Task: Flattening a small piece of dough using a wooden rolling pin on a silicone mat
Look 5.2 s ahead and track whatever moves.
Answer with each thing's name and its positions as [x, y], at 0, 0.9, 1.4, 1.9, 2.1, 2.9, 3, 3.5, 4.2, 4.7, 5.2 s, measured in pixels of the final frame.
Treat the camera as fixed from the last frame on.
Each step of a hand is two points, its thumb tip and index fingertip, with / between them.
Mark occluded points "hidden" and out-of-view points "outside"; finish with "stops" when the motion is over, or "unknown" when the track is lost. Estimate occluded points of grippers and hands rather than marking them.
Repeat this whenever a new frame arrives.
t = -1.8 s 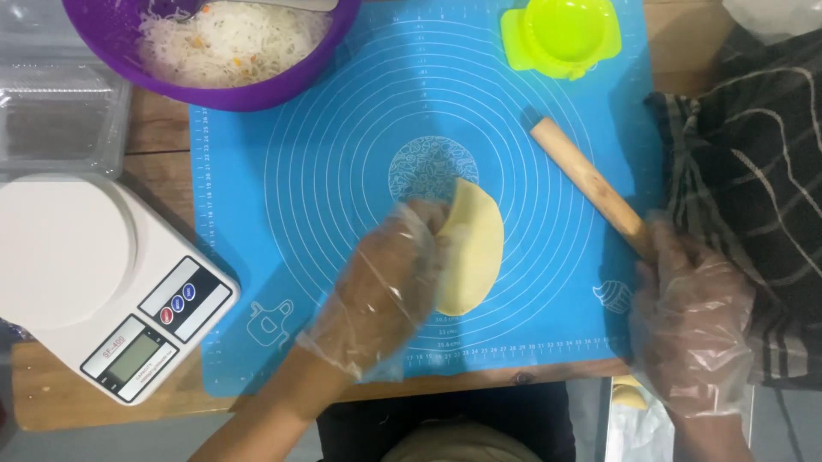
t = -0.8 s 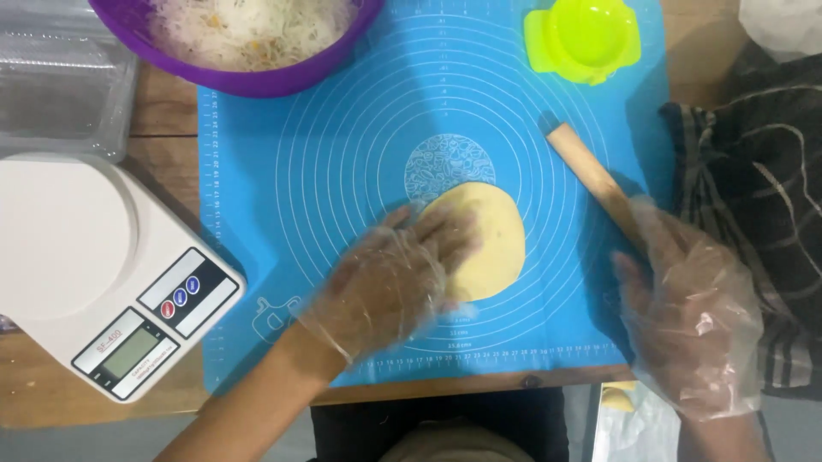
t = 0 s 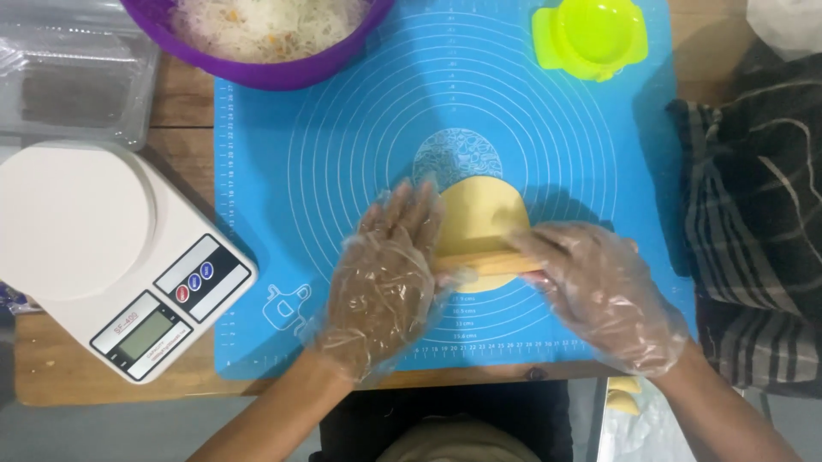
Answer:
flat round piece of yellow dough: [480, 231] [480, 231] [480, 231] [480, 231] [480, 231] [480, 231] [480, 231] [480, 231] [480, 231] [483, 235] [571, 249]
wooden rolling pin: [485, 262] [478, 189] [484, 168] [495, 209] [492, 176] [490, 210] [488, 232] [487, 177] [493, 232] [515, 317] [738, 179]
left hand: [464, 279]/[448, 198] [352, 82]/[386, 53] [369, 75]/[407, 43] [464, 193]/[446, 120] [457, 126]/[411, 65] [453, 215]/[428, 146] [458, 267]/[435, 190] [467, 133]/[421, 61] [461, 282]/[439, 213] [454, 170]/[447, 186] [558, 244]/[550, 247]
right hand: [520, 276]/[505, 228] [533, 126]/[555, 54] [555, 77]/[586, 15] [552, 182]/[575, 99] [542, 118]/[566, 40] [549, 213]/[545, 140] [553, 261]/[540, 189] [548, 119]/[549, 56] [564, 261]/[551, 193] [583, 309]/[548, 273] [674, 269]/[669, 225]

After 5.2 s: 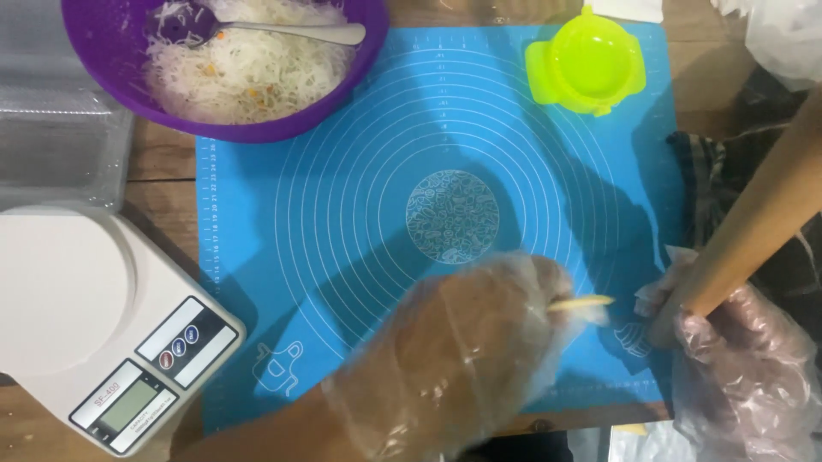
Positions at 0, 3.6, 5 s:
flat round piece of yellow dough: [578, 304] [483, 265] [483, 265]
wooden rolling pin: [751, 225] [498, 286] [489, 349]
left hand: [566, 316]/[556, 311] [476, 279]/[445, 199] [443, 317]/[428, 260]
right hand: [687, 320]/[678, 269] [558, 302]/[533, 246] [571, 347]/[559, 334]

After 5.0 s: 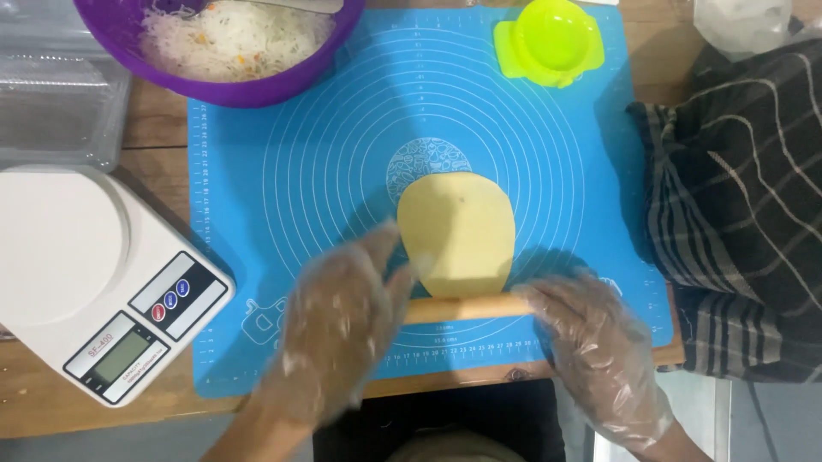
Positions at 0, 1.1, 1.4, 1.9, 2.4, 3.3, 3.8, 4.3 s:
flat round piece of yellow dough: [457, 236] [525, 222] [500, 310] [458, 264] [449, 251] stops
wooden rolling pin: [465, 308] [581, 201] [568, 203] [573, 216] [465, 268] [456, 234] [461, 216] [453, 208]
left hand: [419, 271]/[406, 225] [508, 254]/[532, 243] [522, 306]/[544, 259] [385, 269]/[388, 246] [453, 261]/[411, 174] [450, 187]/[387, 120] [433, 141]/[377, 81] [430, 153]/[377, 89]
right hand: [543, 308]/[528, 290] [571, 274]/[617, 194] [523, 286]/[516, 254] [588, 265]/[612, 206] [499, 285]/[488, 243] [513, 186]/[515, 122] [535, 129]/[525, 84] [514, 166]/[505, 109]

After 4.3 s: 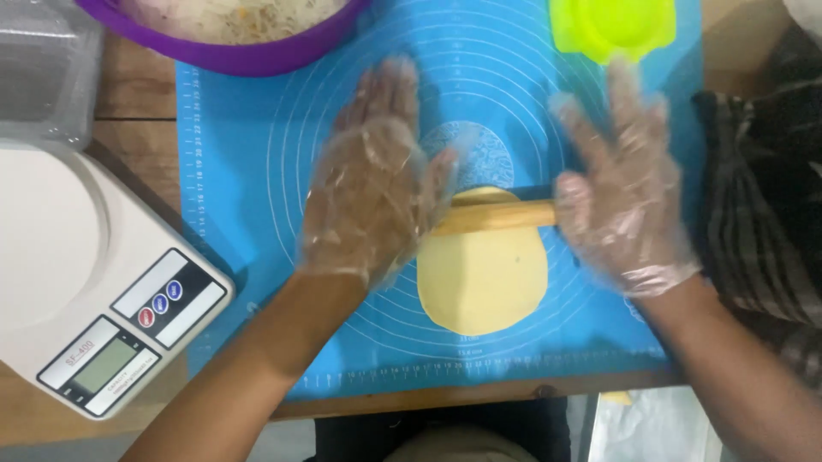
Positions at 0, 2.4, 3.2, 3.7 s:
wooden rolling pin: [495, 216] [495, 189] [497, 197] [514, 241]
left hand: [467, 145]/[408, 61] [443, 75]/[395, 7] [445, 115]/[409, 48] [465, 179]/[417, 92]
right hand: [569, 167]/[566, 97] [565, 120]/[566, 58] [573, 137]/[569, 62] [598, 205]/[605, 128]

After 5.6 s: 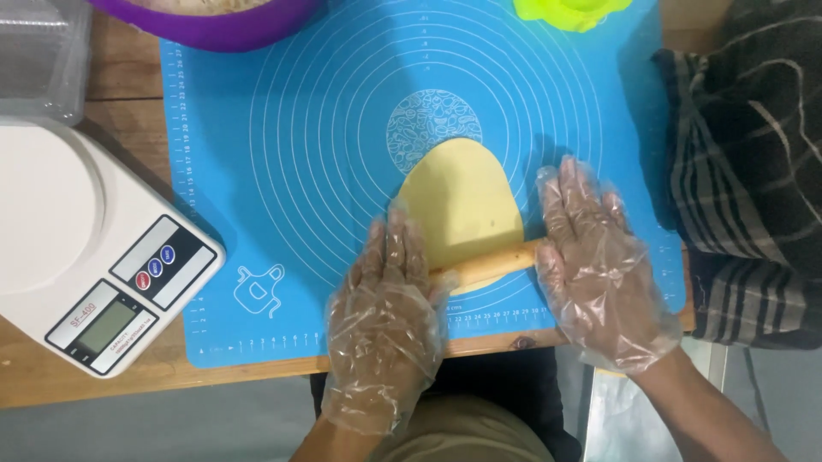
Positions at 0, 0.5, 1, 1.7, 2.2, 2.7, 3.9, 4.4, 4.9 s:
flat round piece of yellow dough: [457, 216] [457, 216] [467, 227] [515, 256] [558, 255] [512, 238] [503, 196] [522, 210] [524, 225]
wooden rolling pin: [482, 267] [474, 300] [504, 335] [589, 175] [607, 186] stops
left hand: [452, 282]/[410, 216] [458, 334]/[423, 275] [446, 174]/[432, 147] [546, 217]/[486, 264] [610, 241]/[551, 272] [549, 183]/[524, 203] [481, 131]/[522, 129] [537, 152]/[563, 153] [654, 145]/[556, 209]
right hand: [538, 249]/[538, 177] [591, 293]/[567, 224] [585, 321]/[580, 287] [642, 244]/[657, 210] [552, 285]/[534, 215] [545, 266]/[525, 263] [477, 317]/[484, 327] [621, 260]/[571, 186] [527, 239]/[505, 219]

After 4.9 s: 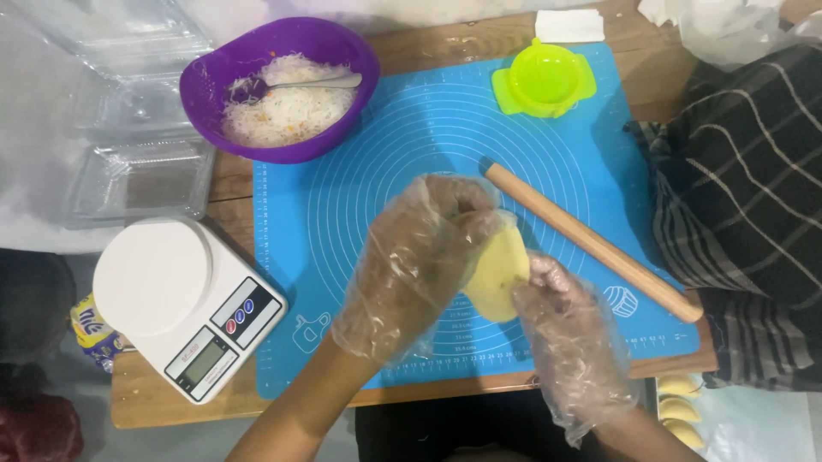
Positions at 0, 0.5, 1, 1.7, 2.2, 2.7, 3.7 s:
flat round piece of yellow dough: [496, 269] [490, 271] [543, 268] [516, 294] [496, 294] [463, 258] [463, 258]
wooden rolling pin: [592, 241] [592, 241] [592, 241] [592, 241] [592, 241] [592, 241] [469, 278]
left hand: [504, 210]/[481, 252] [476, 202]/[480, 212] [509, 259]/[521, 257] [490, 256]/[516, 220] [478, 262]/[484, 251] [415, 311]/[409, 306] [451, 245]/[419, 184]
right hand: [510, 282]/[496, 268] [509, 288]/[503, 273] [556, 283]/[557, 245] [549, 307]/[550, 271] [537, 299]/[516, 272] [530, 352]/[484, 322] [495, 268]/[497, 199]

